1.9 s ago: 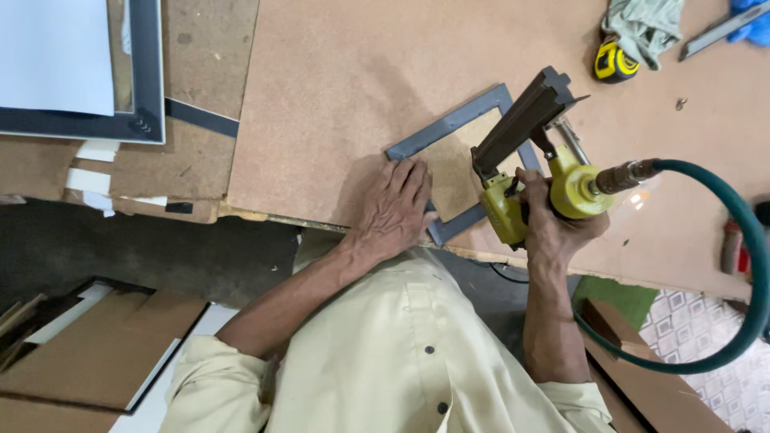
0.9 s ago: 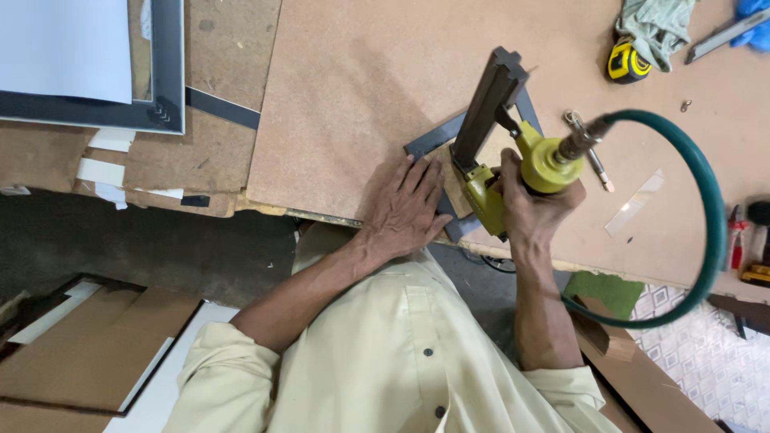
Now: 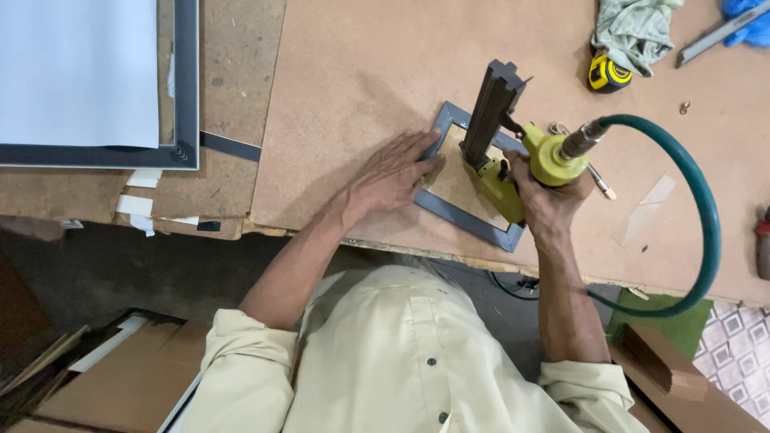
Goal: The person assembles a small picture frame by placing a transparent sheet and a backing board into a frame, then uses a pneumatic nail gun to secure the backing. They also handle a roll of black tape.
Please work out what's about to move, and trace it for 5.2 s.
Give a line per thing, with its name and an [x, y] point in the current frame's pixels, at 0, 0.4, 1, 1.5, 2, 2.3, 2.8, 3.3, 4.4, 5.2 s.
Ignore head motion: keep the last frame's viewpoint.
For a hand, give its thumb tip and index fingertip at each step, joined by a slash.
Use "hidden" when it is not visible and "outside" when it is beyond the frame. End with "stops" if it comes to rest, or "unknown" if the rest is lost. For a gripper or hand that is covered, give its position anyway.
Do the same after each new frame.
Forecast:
small gray picture frame with backing board: [467, 183] [467, 189] [467, 192] [479, 163] [465, 176] [470, 187] [456, 195] [455, 190] [451, 174] [449, 208]
yellow-green pneumatic nail gun: [511, 150] [497, 148] [499, 160] [479, 181] [525, 206] [519, 192] [499, 165] [489, 153] [496, 223] [475, 177]
left hand: [420, 180]/[441, 160] [422, 190]/[439, 170] [424, 196]/[436, 166] [420, 197]/[407, 143] [413, 186]/[416, 134] [439, 135]/[445, 93] [426, 203]/[426, 154] [426, 198]/[428, 151] [407, 211]/[402, 164] [417, 214]/[392, 164]
right hand: [513, 161]/[532, 150] [499, 149]/[515, 139] [509, 160]/[524, 149] [489, 192]/[496, 178] [535, 193]/[541, 193] [531, 192]/[540, 184] [510, 160]/[518, 149] [502, 161]/[511, 152] [511, 220]/[521, 210] [490, 177]/[495, 166]

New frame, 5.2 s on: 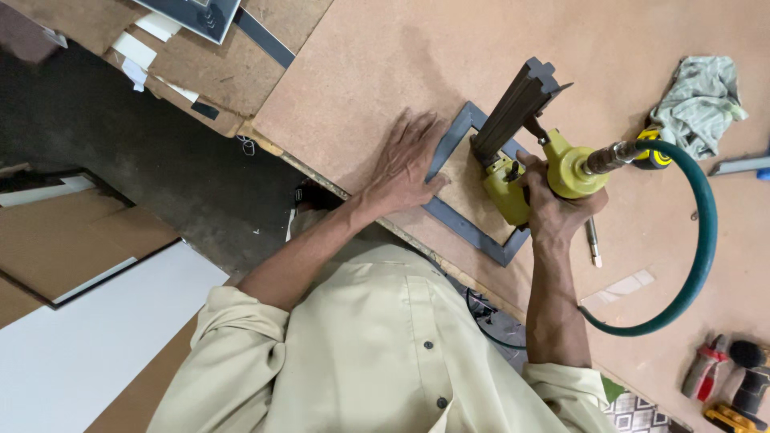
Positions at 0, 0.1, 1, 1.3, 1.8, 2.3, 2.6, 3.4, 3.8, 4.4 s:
small gray picture frame with backing board: [479, 186] [476, 189] [493, 182] [490, 178] [556, 181] [504, 318] stops
yellow-green pneumatic nail gun: [529, 156] [529, 157] [502, 191] [491, 193] [688, 278] [688, 232] [654, 303] stops
left hand: [444, 181]/[442, 118] [444, 181]/[443, 119] [429, 202]/[423, 135] [429, 201]/[421, 137] [453, 197]/[462, 162] [455, 217]/[465, 164] [461, 226]/[444, 189] outside/[347, 420] outside/[348, 424] outside/[344, 418]
right hand: [540, 166]/[549, 156] [539, 161]/[547, 153] [510, 201]/[522, 192] [517, 212]/[532, 207] [735, 281]/[722, 284] [719, 274]/[688, 269] [594, 348]/[580, 326] [511, 236]/[533, 229] [518, 225]/[550, 222] [534, 231]/[575, 240]

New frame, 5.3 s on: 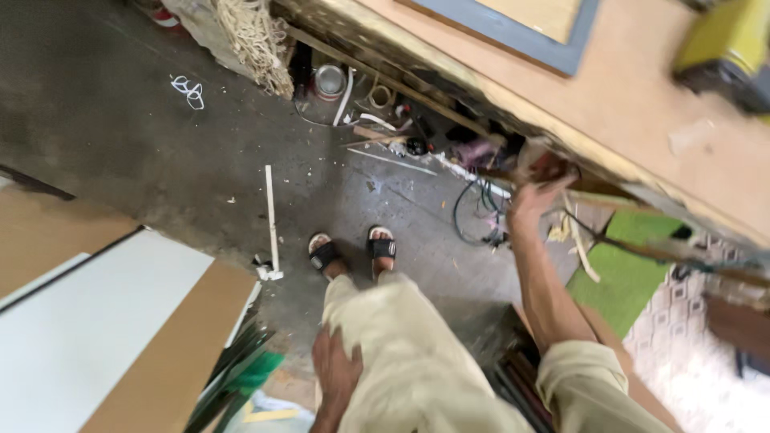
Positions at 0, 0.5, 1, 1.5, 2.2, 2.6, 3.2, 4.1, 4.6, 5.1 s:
roll of black tape: [545, 164] [536, 253] [607, 230] [603, 196] [576, 283] [585, 341] [572, 369] [573, 385] [566, 385] [553, 370]
left hand: [362, 345]/[342, 325] [509, 282]/[501, 211] [552, 234]/[612, 171] [561, 235]/[625, 149] [594, 275]/[590, 250] [601, 344]/[591, 308] [582, 344]/[574, 325] [543, 398]/[617, 395] [534, 412]/[631, 372] [526, 387]/[601, 386]
right hand: [523, 158]/[565, 158] [505, 276]/[613, 271] [546, 263]/[694, 252] [546, 231]/[634, 229] [525, 290]/[596, 298] [529, 349]/[614, 368] [537, 394]/[602, 404] [507, 366]/[539, 378] [497, 355]/[539, 374] [484, 356]/[514, 372]

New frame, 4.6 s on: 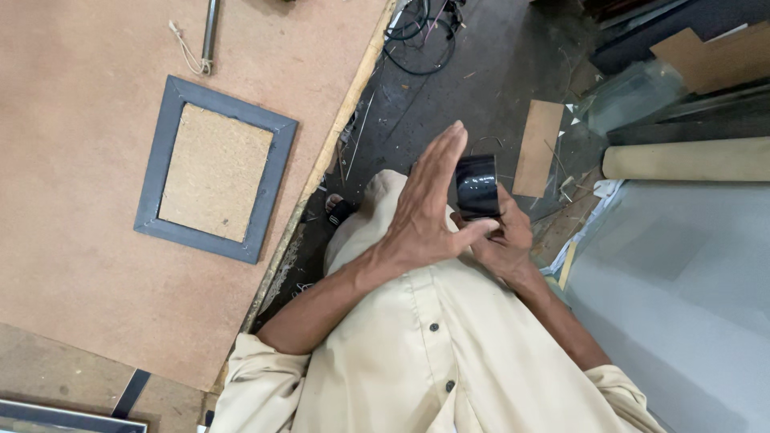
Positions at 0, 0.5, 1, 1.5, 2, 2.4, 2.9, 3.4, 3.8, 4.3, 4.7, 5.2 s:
roll of black tape: [478, 186] [473, 182] [478, 188] [507, 192] [519, 202] [452, 208] [336, 150] [285, 77] [302, 60] hidden hidden hidden
roll of black tape: hidden hidden hidden hidden hidden hidden hidden [267, 110] [277, 95] [291, 101] [306, 108] [365, 205]
left hand: [484, 226]/[464, 153] [474, 216]/[476, 171] [487, 220]/[451, 155] [506, 193]/[485, 180] [490, 198]/[498, 194] [478, 226]/[426, 211] [381, 244]/[361, 244] [463, 283]/[464, 290] [470, 275]/[471, 284] [459, 272]/[460, 282] [390, 288]/[371, 296] [338, 220]/[323, 203]
right hand: [458, 217]/[478, 188] [464, 216]/[478, 199] [472, 229]/[486, 199] [522, 221]/[527, 192] [529, 219]/[531, 188] [482, 217]/[473, 195] [357, 158]/[349, 138] [279, 83]/[276, 73] [260, 86]/[260, 76] [263, 74]/[265, 65] [301, 102]/[301, 95] [381, 173]/[365, 183]

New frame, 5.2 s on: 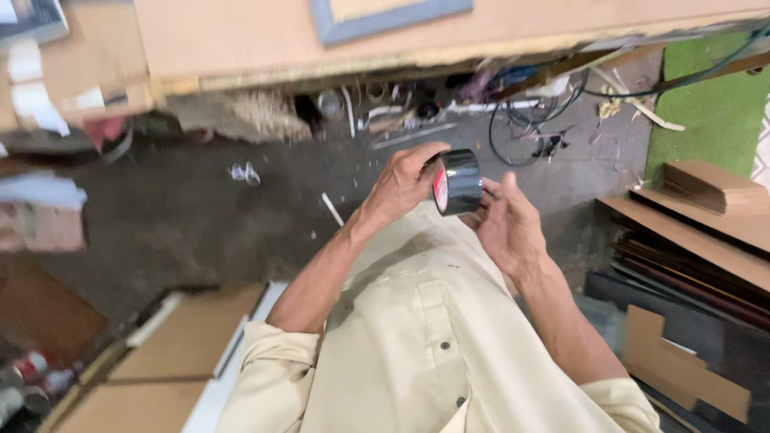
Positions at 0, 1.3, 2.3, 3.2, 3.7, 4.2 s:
roll of black tape: [457, 182] [514, 216] [569, 305] [625, 264] [619, 270] [621, 306]
left hand: [442, 166]/[451, 145] [508, 174]/[504, 176] [448, 140]/[457, 143] [650, 300]/[640, 211] [642, 305]/[651, 249] [656, 298]/[654, 275]
right hand: [504, 174]/[475, 170] [541, 216]/[576, 183] [598, 309]/[617, 274] [618, 278]/[656, 282] [602, 303]/[649, 296] [593, 328]/[639, 328]

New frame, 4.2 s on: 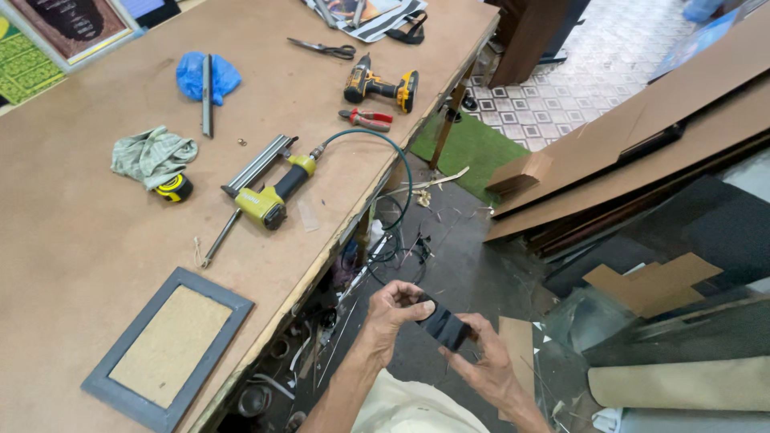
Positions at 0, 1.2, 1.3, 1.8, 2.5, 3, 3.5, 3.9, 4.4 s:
roll of black tape: [442, 322] [418, 314] [421, 319] [417, 316] [417, 325] [418, 314] [417, 333] [420, 316] [419, 326]
left hand: [428, 309]/[419, 296] [428, 319]/[398, 296] [421, 316]/[399, 301] [444, 343]/[391, 295] [409, 311]/[395, 304] [430, 345]/[403, 311] [434, 353]/[402, 306] [439, 350]/[419, 320] [438, 348]/[400, 298]
right hand: [442, 357]/[453, 326] [436, 357]/[439, 321] [437, 358]/[441, 323] [430, 355]/[437, 321] [425, 357]/[429, 323] [424, 349]/[433, 326] [420, 372]/[421, 331] [429, 348]/[434, 324] [420, 369]/[422, 330]

